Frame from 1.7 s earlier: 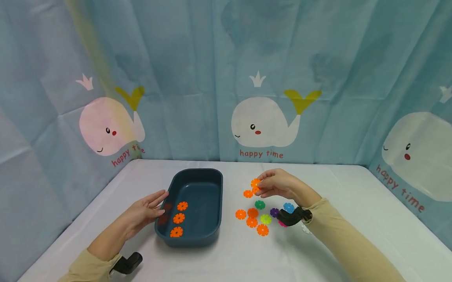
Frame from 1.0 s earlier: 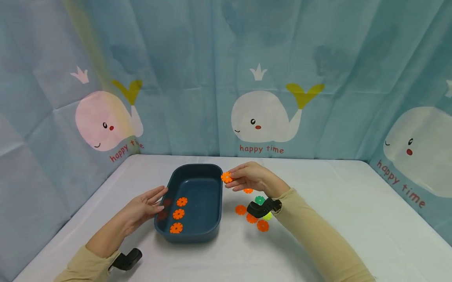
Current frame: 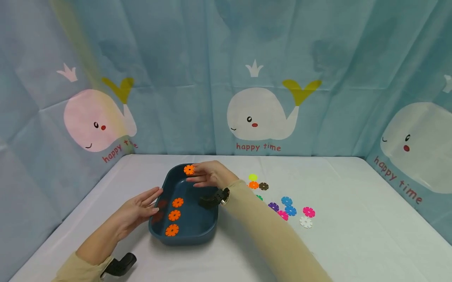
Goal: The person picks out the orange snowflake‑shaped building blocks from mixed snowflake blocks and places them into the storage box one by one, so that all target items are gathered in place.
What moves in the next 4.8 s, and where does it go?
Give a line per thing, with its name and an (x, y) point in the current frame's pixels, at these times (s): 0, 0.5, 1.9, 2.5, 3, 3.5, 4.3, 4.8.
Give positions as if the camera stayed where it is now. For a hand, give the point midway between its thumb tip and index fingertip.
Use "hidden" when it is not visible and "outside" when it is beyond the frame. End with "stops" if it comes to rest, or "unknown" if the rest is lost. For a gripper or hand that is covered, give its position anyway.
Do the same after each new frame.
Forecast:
orange snowflake block: (189, 170) (183, 179) (184, 190) stops
right hand: (186, 169) (181, 176) (185, 177) (231, 161) (249, 180) (249, 186) (252, 185) (254, 183)

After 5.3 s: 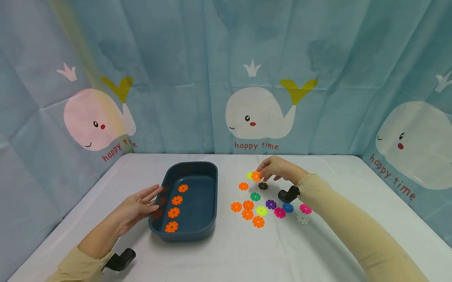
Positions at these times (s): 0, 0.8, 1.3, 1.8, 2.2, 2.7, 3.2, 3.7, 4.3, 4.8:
orange snowflake block: (256, 176) (252, 178) (245, 181) (233, 186) (216, 191) (198, 202) (192, 218) (195, 225) stops
right hand: (254, 175) (251, 177) (244, 179) (230, 183) (213, 188) (195, 198) (183, 211) (182, 217) (194, 198) (229, 186)

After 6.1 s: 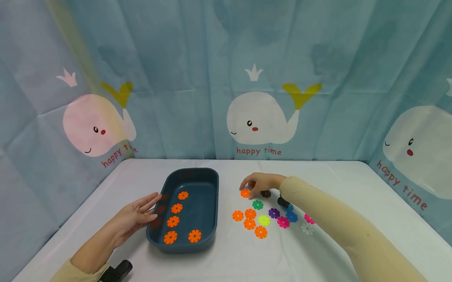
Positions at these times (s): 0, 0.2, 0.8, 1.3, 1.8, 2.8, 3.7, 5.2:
orange snowflake block: (245, 193) (245, 193) (246, 192) (249, 190) (247, 182) (226, 183) (201, 196) (194, 217)
right hand: (240, 196) (241, 196) (243, 195) (246, 189) (242, 180) (221, 178) (196, 190) (183, 211)

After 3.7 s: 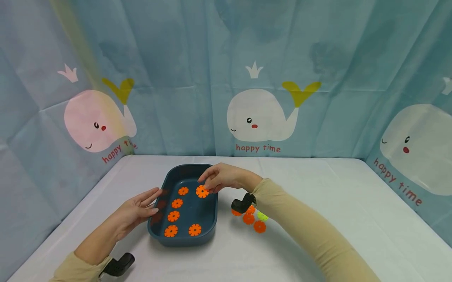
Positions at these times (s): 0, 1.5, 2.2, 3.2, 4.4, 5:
orange snowflake block: (202, 191) (194, 212) stops
orange snowflake block: (251, 209) (251, 209) (251, 209) (251, 209) (251, 207) (249, 193)
right hand: (197, 186) (184, 206) (182, 192) (232, 192) (247, 209) (246, 193)

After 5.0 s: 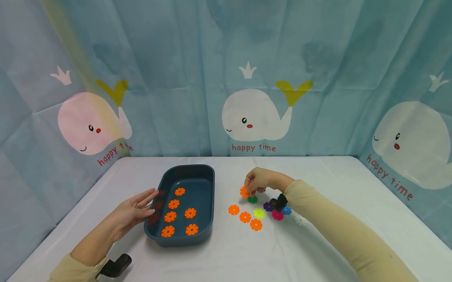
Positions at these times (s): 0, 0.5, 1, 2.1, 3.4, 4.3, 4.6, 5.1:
orange snowflake block: (245, 192) (239, 178) (223, 175) (195, 187) (192, 199) stops
right hand: (242, 192) (234, 176) (219, 173) (188, 184) (186, 184) (239, 205) (249, 220) (251, 227)

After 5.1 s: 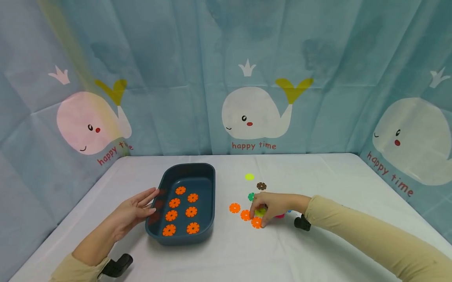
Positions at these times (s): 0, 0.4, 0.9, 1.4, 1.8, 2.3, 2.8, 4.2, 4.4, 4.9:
orange snowflake block: (257, 222) (257, 222) (258, 221) (257, 212) (257, 208) (251, 200) (236, 186) (195, 172) stops
right hand: (252, 225) (253, 225) (255, 221) (255, 214) (252, 208) (247, 199) (232, 184) (192, 170) stops

